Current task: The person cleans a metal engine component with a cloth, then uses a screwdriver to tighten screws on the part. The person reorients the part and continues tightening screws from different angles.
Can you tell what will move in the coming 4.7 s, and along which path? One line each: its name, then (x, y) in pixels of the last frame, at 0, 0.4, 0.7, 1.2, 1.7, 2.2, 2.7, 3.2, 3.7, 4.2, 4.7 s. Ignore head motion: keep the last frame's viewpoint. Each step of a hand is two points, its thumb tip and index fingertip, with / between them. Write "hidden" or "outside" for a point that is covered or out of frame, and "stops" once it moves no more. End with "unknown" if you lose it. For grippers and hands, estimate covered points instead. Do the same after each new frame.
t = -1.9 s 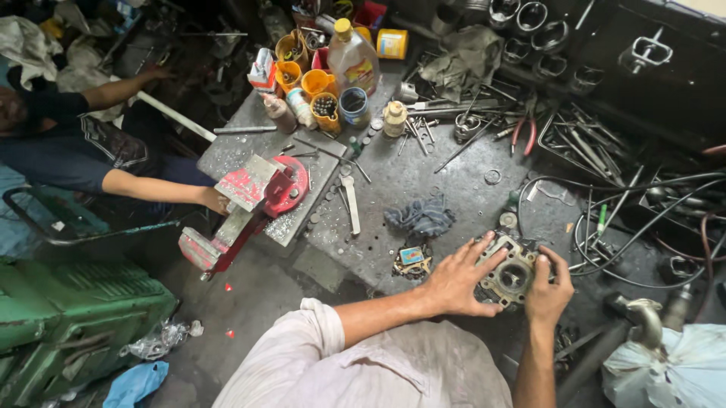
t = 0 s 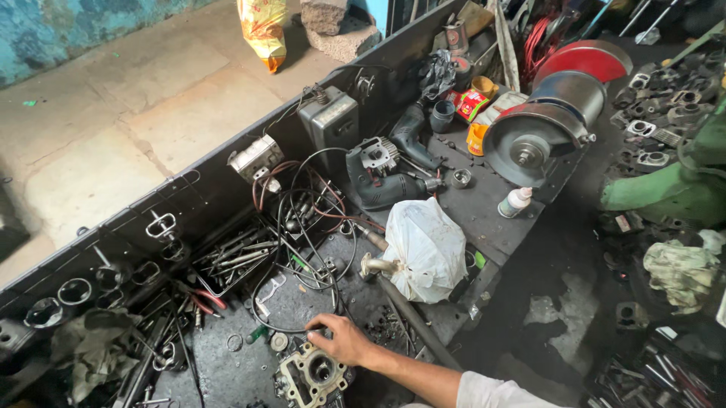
thin dark metal rod: outside outside outside outside outside outside outside outside (261, 404) outside outside
right hand: (309, 337)/(309, 328) (308, 338)/(308, 329) (307, 339)/(307, 330) (306, 338)/(305, 330) (301, 341)/(297, 335) (298, 344)/(293, 339) (302, 343)/(297, 337) (284, 374)/(268, 365) (284, 384)/(267, 387) (313, 366)/(304, 372) (316, 373)/(308, 378)

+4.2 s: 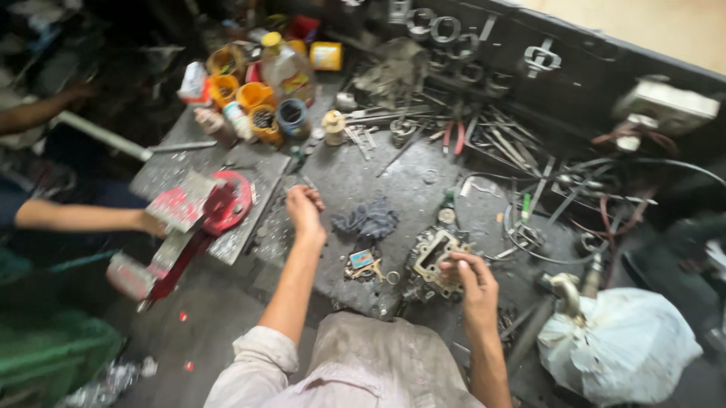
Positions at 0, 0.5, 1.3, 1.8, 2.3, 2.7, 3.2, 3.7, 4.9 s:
metal engine cylinder head: (438, 261) (438, 261) (438, 261) (438, 261) (450, 270) (446, 255) (470, 274) stops
blue-grey striped cloth: (366, 220) (366, 220) (366, 220) (366, 220) (366, 220) (366, 220) (363, 224) (424, 253) (361, 174)
cylindrical rotary tool handpiece: (591, 281) (591, 281) (617, 294) (638, 305) (511, 331) (477, 305) (482, 293) (436, 291) (471, 301)
thin dark metal rod: (331, 198) (260, 173) stops
left hand: (297, 182)/(307, 182) (299, 157)/(308, 167) (378, 222)/(381, 219) (407, 255)/(405, 239) (434, 257)/(426, 227) (396, 240)/(391, 224) (370, 222)/(367, 214) (417, 251)/(424, 255) (367, 180)/(362, 171)
right hand: (463, 264)/(453, 257) (457, 269)/(448, 262) (593, 277)/(609, 272) (672, 296)/(674, 291) (531, 306)/(524, 292) (487, 287)/(487, 270) (482, 292)/(495, 261) (437, 297)/(444, 275) (463, 302)/(482, 276)

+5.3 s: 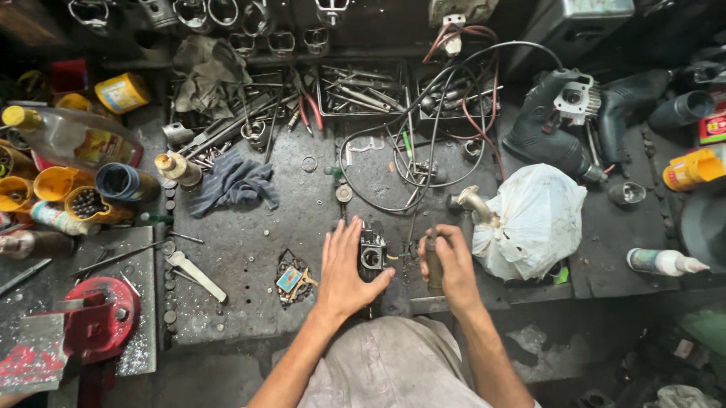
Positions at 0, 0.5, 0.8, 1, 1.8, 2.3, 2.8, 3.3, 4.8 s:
metal engine cylinder head: (370, 256) (345, 264) (341, 259) (347, 251) (336, 246) (333, 242) (337, 238) stops
cylindrical rotary tool handpiece: (434, 261) (457, 256) (420, 253) (412, 251) (375, 259) (380, 266) (382, 267) (370, 271) (371, 266)
left hand: (388, 271)/(354, 220) (329, 243)/(318, 213) (327, 220)/(309, 192) (368, 246)/(340, 213) (339, 232)/(331, 217) (346, 235)/(341, 218) stops
right hand: (439, 241)/(430, 235) (451, 245)/(440, 240) (418, 251)/(412, 235) (403, 250)/(401, 233) (362, 263)/(368, 249) (370, 270)/(368, 253) (374, 263)/(368, 259) (364, 264)/(370, 270) (363, 261)/(375, 267)

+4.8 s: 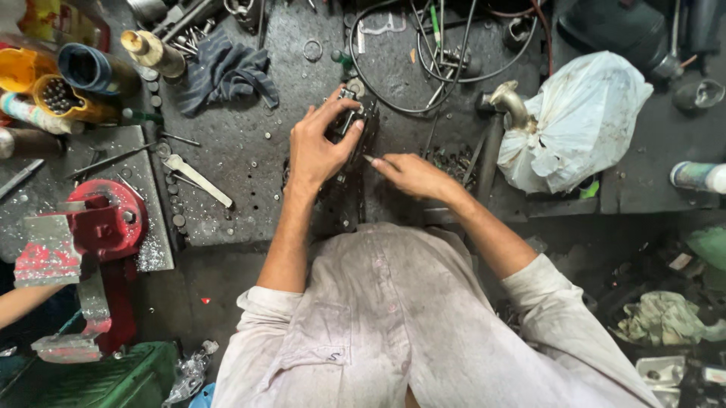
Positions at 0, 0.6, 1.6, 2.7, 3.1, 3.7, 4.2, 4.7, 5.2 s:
cylindrical rotary tool handpiece: (385, 167) (382, 157) (383, 152) (382, 155) (377, 163) (378, 160) (378, 163) (377, 163) (378, 156)

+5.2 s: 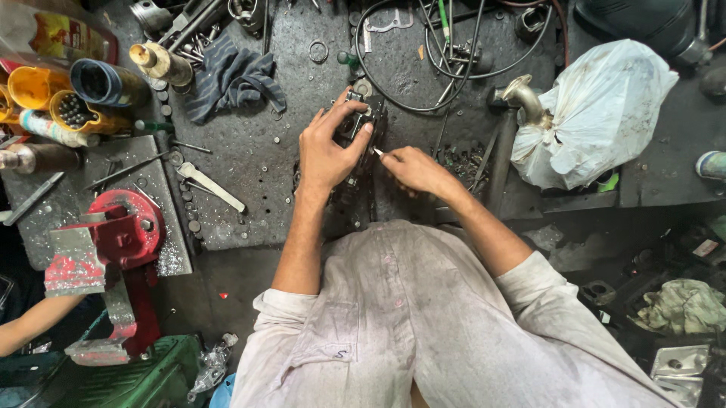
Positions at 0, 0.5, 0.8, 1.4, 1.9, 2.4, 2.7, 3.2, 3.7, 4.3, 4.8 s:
cylindrical rotary tool handpiece: (390, 160) (391, 165) (392, 166) (397, 157) (402, 151) (402, 147) (400, 154) (406, 142) (408, 143) (400, 147) (399, 150)
right hand: (383, 159)/(393, 180) (382, 160)/(397, 183) (383, 162)/(398, 185) (384, 158)/(393, 155) (386, 154)/(400, 150) (387, 154)/(401, 149) (387, 154)/(401, 148) (390, 150)/(403, 145) (391, 145)/(405, 140) (385, 151)/(400, 145) (385, 150)/(399, 148)

